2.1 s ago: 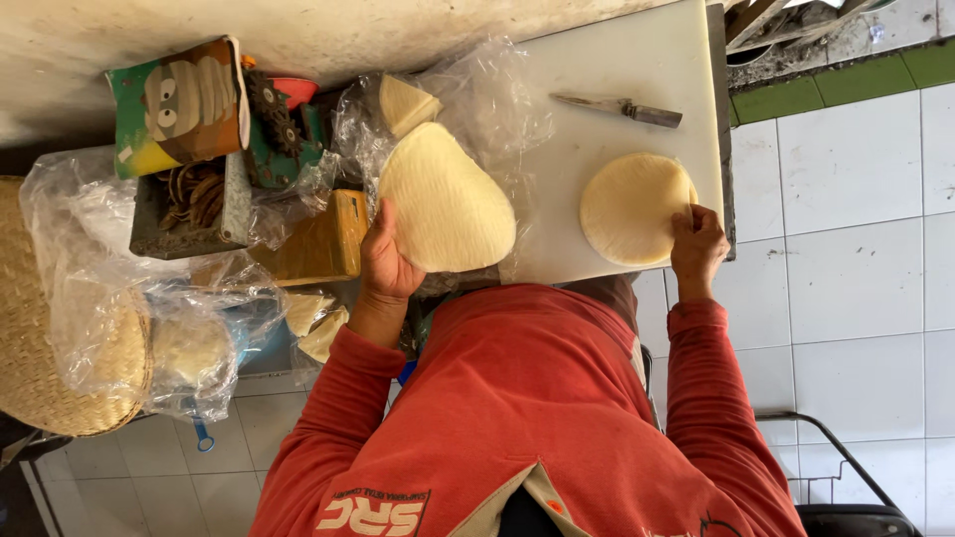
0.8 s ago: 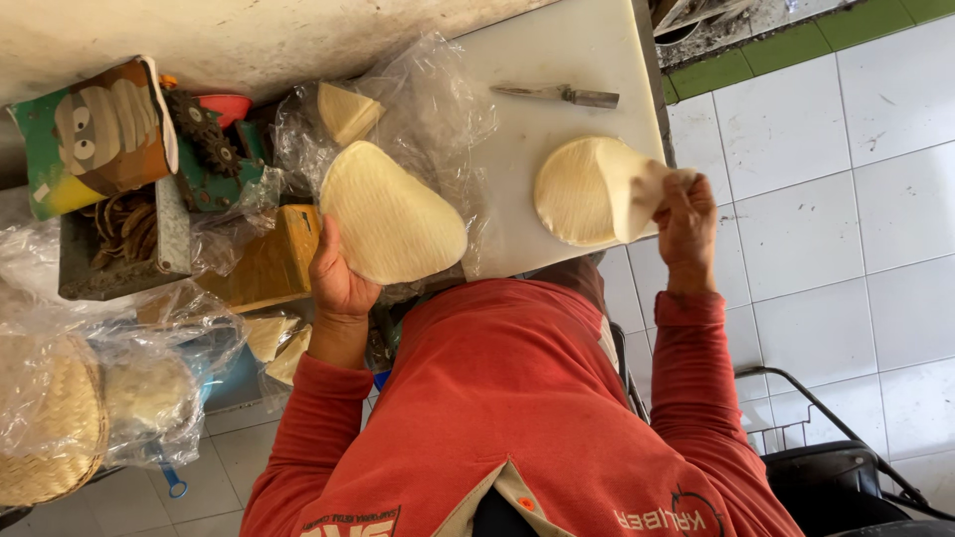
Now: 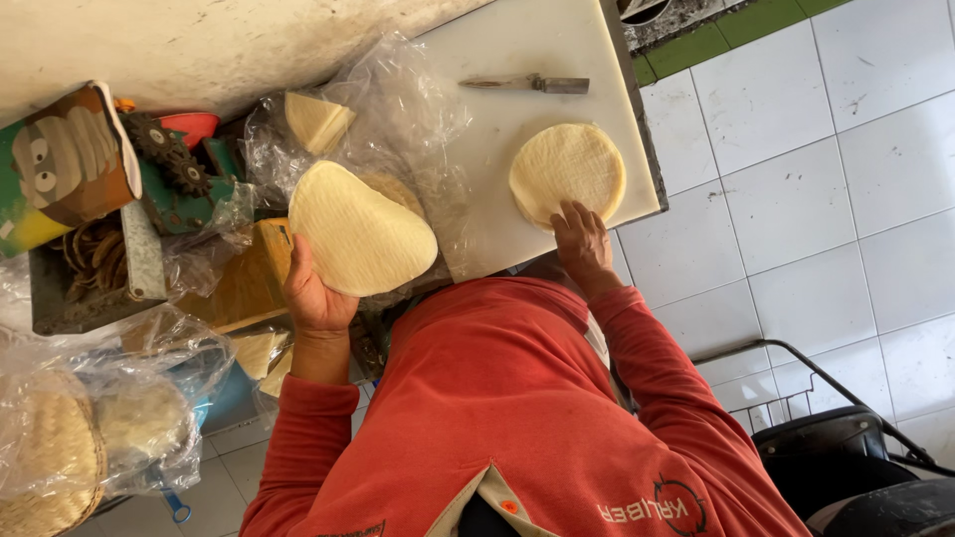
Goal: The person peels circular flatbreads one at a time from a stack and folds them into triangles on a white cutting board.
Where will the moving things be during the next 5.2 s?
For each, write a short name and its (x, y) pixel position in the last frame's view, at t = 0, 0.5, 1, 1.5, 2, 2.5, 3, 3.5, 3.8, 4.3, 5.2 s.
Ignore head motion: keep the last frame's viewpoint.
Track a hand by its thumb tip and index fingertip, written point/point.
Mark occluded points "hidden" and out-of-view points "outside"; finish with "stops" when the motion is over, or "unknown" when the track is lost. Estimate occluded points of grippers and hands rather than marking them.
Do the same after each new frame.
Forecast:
thin bunch of round flatbreads: (358, 233) (357, 235) (362, 236) (392, 229) (519, 200) (586, 204) (594, 200) (587, 218) (583, 213) (566, 210) (540, 200)
left hand: (293, 235)/(319, 203) (293, 237)/(318, 206) (298, 237)/(324, 208) (331, 223)/(362, 192) (495, 186)/(519, 183) (580, 205)/(586, 199) (586, 217)/(580, 204) (572, 229)/(560, 229) (569, 236)/(556, 231) (547, 228)/(549, 216) (515, 208)/(520, 210)
right hand: (558, 228)/(555, 216) (606, 172)/(616, 166) (605, 172)/(610, 172) (602, 163)/(616, 158) (501, 263)/(503, 234) (570, 259)/(575, 252) (587, 234)/(597, 228) (585, 240)/(593, 237) (577, 240)/(586, 236) (557, 232)/(566, 230) (544, 219)/(548, 213)

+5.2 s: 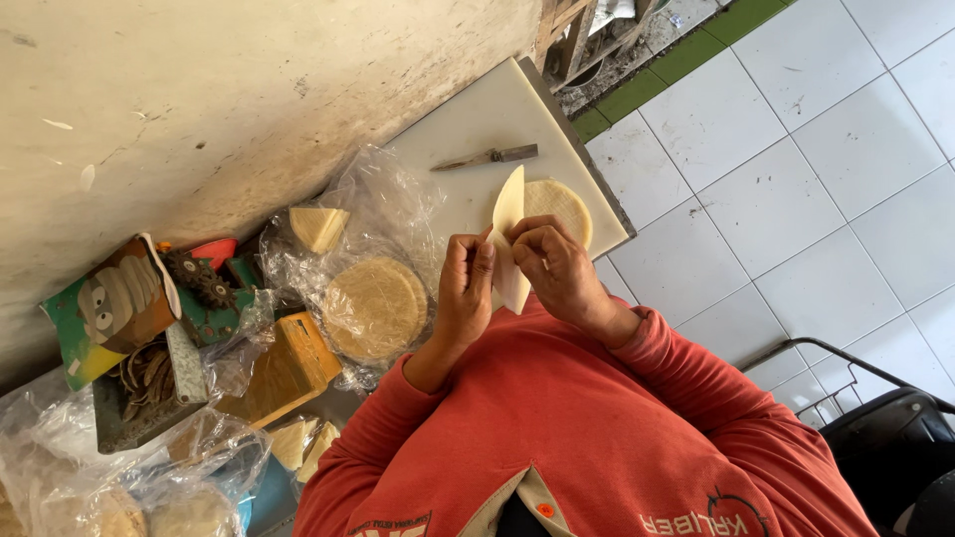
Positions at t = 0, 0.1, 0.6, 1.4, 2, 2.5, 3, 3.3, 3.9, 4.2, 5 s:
thin bunch of round flatbreads: (509, 236) (511, 232) (509, 238) (510, 242) (508, 253) (500, 244) (508, 247) (500, 247) (487, 248) (449, 268) (385, 294)
round pale flatbread: hidden hidden hidden hidden hidden (516, 255) (528, 265) (529, 249) (538, 240) (546, 247) (558, 208)
left hand: (489, 247)/(495, 249) (499, 251)/(500, 250) (492, 253)/(495, 250) (499, 252)/(488, 241) (498, 251)/(501, 244) (487, 249)/(490, 246) (505, 257)/(497, 242) (488, 223)/(500, 225) (451, 228)/(462, 226) (392, 253)/(411, 236) (333, 284)/(345, 266)
right hand: (516, 251)/(518, 245) (505, 262)/(513, 244) (514, 259)/(516, 236) (516, 245)/(515, 241) (515, 262)/(517, 255) (536, 234)/(530, 227) (525, 235)/(522, 228) (538, 218)/(532, 219) (548, 195)/(537, 201) (579, 200)/(563, 200) (530, 234)/(531, 228)

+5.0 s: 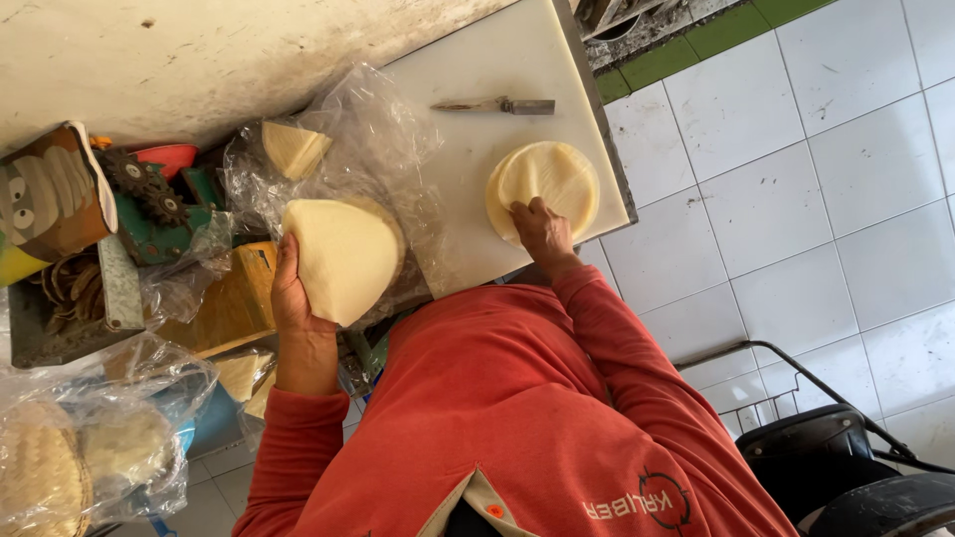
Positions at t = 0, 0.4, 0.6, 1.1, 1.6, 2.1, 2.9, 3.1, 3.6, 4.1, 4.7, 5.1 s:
thin bunch of round flatbreads: (343, 257) (345, 254) (346, 252) (353, 258) (353, 263) (358, 260) (467, 226) (483, 226) (526, 230) (549, 267) (542, 264) (535, 261)
round pale flatbread: (546, 191) (541, 193) (539, 191) (539, 195) (537, 196) (537, 197) (525, 201) stops
left hand: (286, 239)/(304, 220) (293, 234)/(305, 215) (297, 232)/(312, 214) (306, 235)/(319, 218) (310, 235)/(320, 223) (321, 236)/(329, 227) (448, 209)/(450, 191) (476, 227)/(474, 207) (525, 238)/(525, 226) (550, 272)/(559, 242) (541, 270)/(564, 217) (529, 293)/(551, 214)
right hand: (511, 214)/(513, 208) (499, 219)/(500, 210) (495, 236)/(504, 213) (584, 185)/(588, 178) (579, 186)/(581, 182) (583, 182)/(586, 178) (477, 236)/(477, 213) (494, 236)/(496, 215) (528, 269)/(535, 250) (568, 259)/(555, 262) (566, 272)/(549, 265) (559, 273)/(540, 265)

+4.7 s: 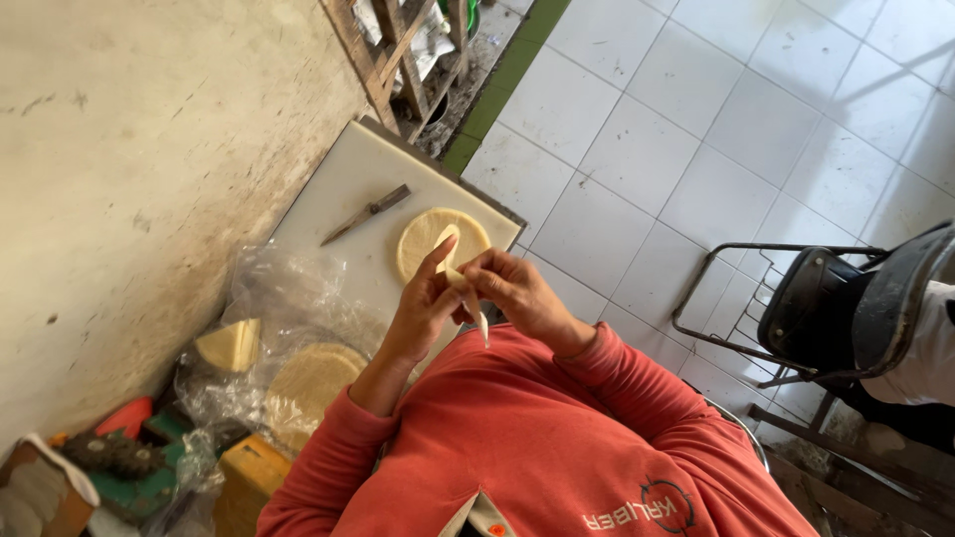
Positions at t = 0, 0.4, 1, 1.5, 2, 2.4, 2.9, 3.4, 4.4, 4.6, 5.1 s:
thin bunch of round flatbreads: (460, 280) (452, 281) (426, 265) (433, 274) (435, 288) (435, 276) (432, 283) (437, 288) (421, 284) (399, 295) (399, 290)
left hand: (464, 285)/(453, 235) (466, 308)/(437, 239) (447, 296)/(420, 246) (442, 305)/(425, 262) (438, 305)/(422, 261) (438, 304)/(427, 270) (422, 298)/(420, 277) (424, 302)/(426, 286) (414, 294)/(411, 302) (380, 288)/(393, 297) (390, 298)/(390, 296)
right hand: (477, 272)/(465, 277) (474, 277)/(459, 282) (453, 300)/(445, 300) (449, 285)/(441, 295) (445, 285)/(438, 295) (439, 292)/(433, 290) (438, 292)/(436, 294) (437, 297)/(437, 299) (420, 300)/(431, 295) (428, 295)/(429, 296) (414, 291)/(411, 292)

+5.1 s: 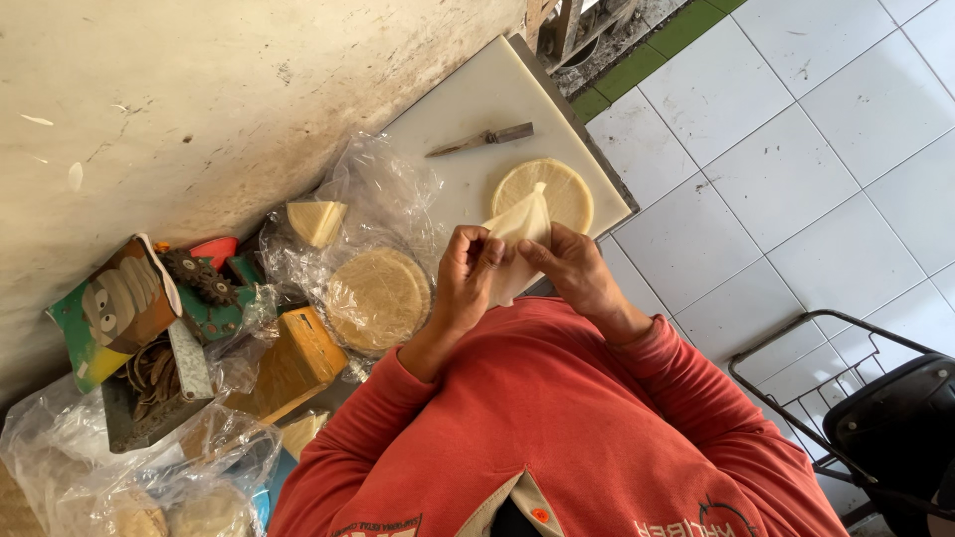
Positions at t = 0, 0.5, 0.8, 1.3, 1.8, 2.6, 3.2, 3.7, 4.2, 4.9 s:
thin bunch of round flatbreads: (509, 239) (497, 245) (500, 263) (462, 242) (393, 283) (366, 303) (371, 299) (376, 296) (383, 292) (507, 245)
round pale flatbread: (525, 242) (522, 247) (521, 269) (531, 233) (584, 223) (545, 194) (547, 195) (541, 199) (539, 197) (544, 180)
left hand: (500, 244)/(497, 241) (491, 234)/(498, 235) (490, 232)/(506, 234) (417, 225)/(438, 213) (341, 272)/(356, 261) (327, 292)/(334, 282) (332, 289)/(341, 276) (339, 289)/(345, 280) (348, 284)/(351, 278) (442, 223)/(452, 227)
right hand: (524, 246)/(517, 246) (526, 262)/(513, 246) (521, 235)/(512, 241) (562, 207)/(553, 211) (622, 187)/(606, 185) (524, 241)/(526, 231) (526, 225)/(529, 217) (569, 168)/(572, 162) (556, 172)/(561, 149) (561, 187)/(494, 202)

